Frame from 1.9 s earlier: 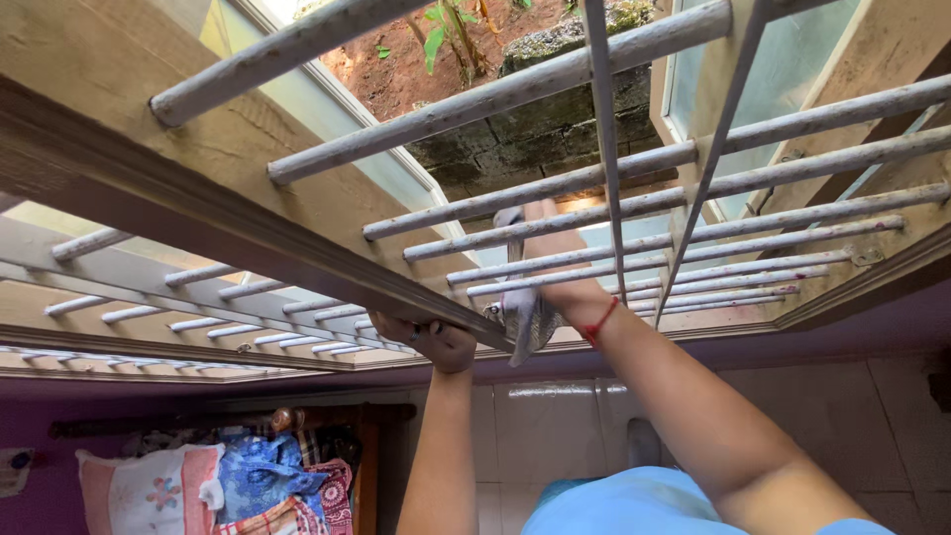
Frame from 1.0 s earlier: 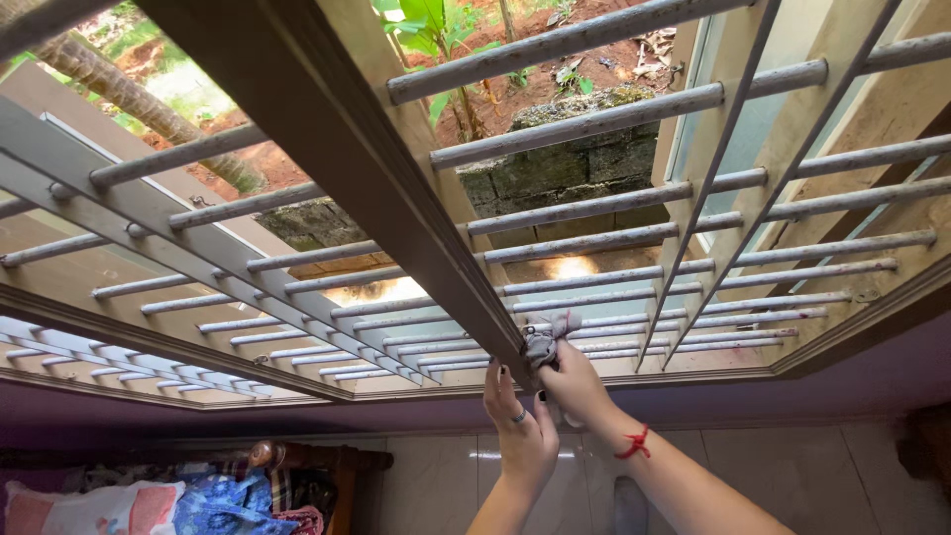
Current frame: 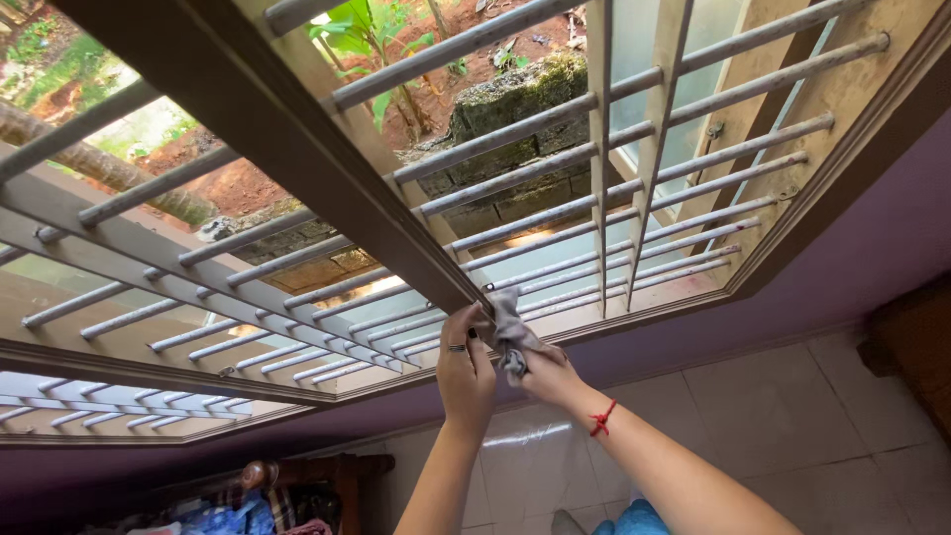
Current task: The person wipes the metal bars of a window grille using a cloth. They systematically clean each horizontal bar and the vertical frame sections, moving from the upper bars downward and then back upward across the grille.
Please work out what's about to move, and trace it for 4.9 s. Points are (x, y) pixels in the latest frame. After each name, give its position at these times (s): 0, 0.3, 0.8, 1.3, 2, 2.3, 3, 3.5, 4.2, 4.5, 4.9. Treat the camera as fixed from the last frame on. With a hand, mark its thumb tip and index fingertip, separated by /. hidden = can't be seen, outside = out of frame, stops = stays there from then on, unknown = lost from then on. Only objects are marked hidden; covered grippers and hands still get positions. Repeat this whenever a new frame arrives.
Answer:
grey cleaning cloth: (511, 331) (530, 334) (517, 349) (525, 341) (586, 341) (564, 340) (571, 332) (574, 303) (582, 304) (530, 306) (523, 302)
left hand: (473, 338)/(475, 309) (492, 331)/(493, 294) (514, 336)/(525, 287) (505, 320)/(518, 280) (514, 331)/(523, 292) (501, 338)/(515, 299) (539, 366)/(551, 358) (592, 324)/(596, 299) (585, 333)/(591, 318) (528, 330)/(545, 310) (527, 342)/(540, 319)
right hand: (516, 380)/(510, 354) (515, 350)/(506, 322) (509, 360)/(498, 342) (535, 366)/(525, 342) (522, 345)/(521, 341) (592, 331)/(585, 322) (564, 358)/(559, 330) (588, 330)/(576, 292) (596, 336)/(579, 304) (542, 342)/(526, 301) (533, 338)/(520, 299)

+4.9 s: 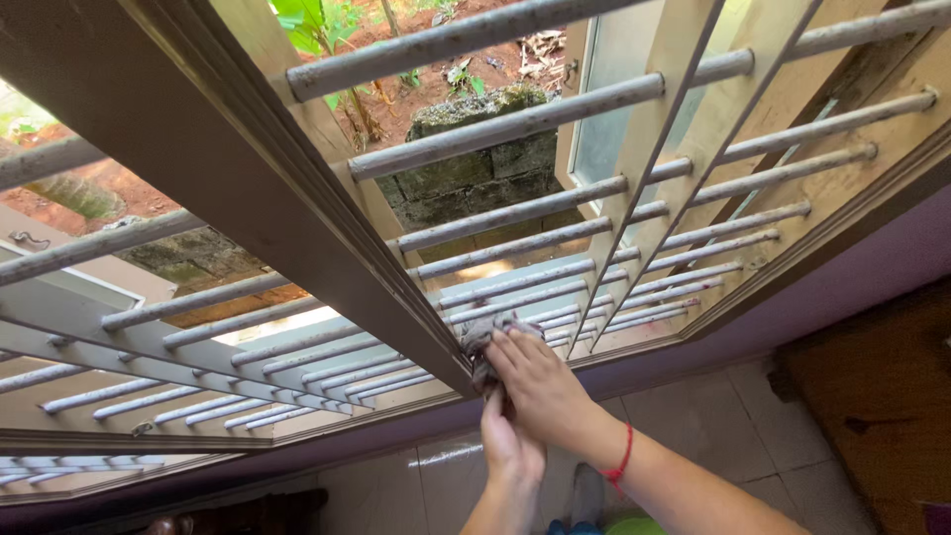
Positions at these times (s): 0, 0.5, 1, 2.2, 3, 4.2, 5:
grey cleaning cloth: (490, 342) (537, 319) (541, 318) (602, 316) (591, 312) (621, 304) (662, 317)
left hand: (495, 384)/(508, 358) (541, 352)/(559, 330) (537, 348)/(556, 332) (602, 335)/(607, 310) (626, 324)/(610, 307) (673, 333)/(640, 296) (724, 400)/(648, 318)
right hand: (504, 384)/(489, 341) (553, 361)/(542, 319) (554, 349)/(551, 314) (610, 367)/(595, 317) (581, 342)/(573, 317) (618, 333)/(605, 311) (644, 379)/(639, 332)

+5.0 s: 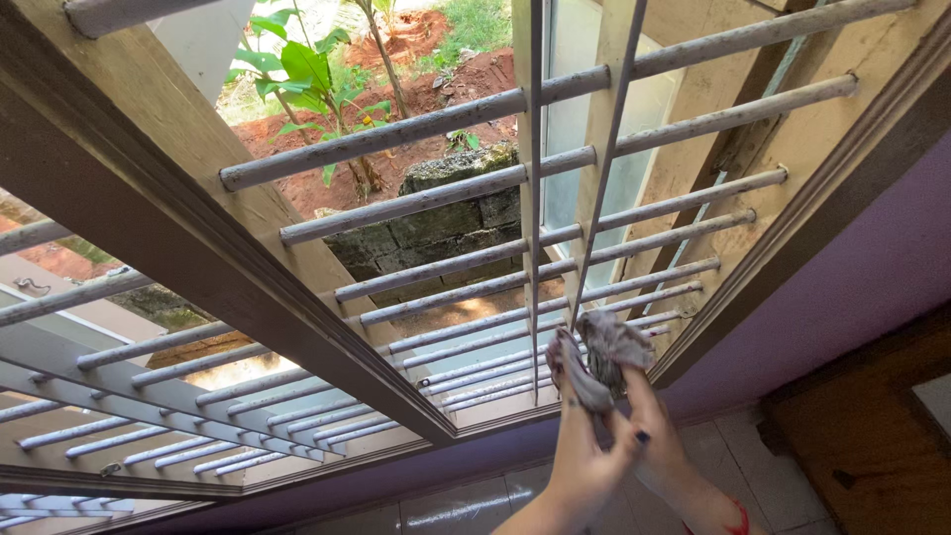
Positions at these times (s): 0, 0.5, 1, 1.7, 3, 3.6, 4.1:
grey cleaning cloth: (602, 357) (597, 347) (594, 336) (575, 271) (599, 362) (613, 281) (594, 258)
left hand: (639, 432)/(584, 356) (641, 385)/(576, 325) (662, 404)/(613, 366) (612, 281)/(600, 278) (630, 403)/(576, 311) (642, 309)/(592, 238) (626, 328)/(614, 262)
right hand: (591, 416)/(588, 371) (573, 389)/(572, 348) (571, 374)/(565, 357) (573, 284)/(562, 283) (618, 360)/(586, 338) (643, 285)/(612, 264) (593, 278)/(580, 251)

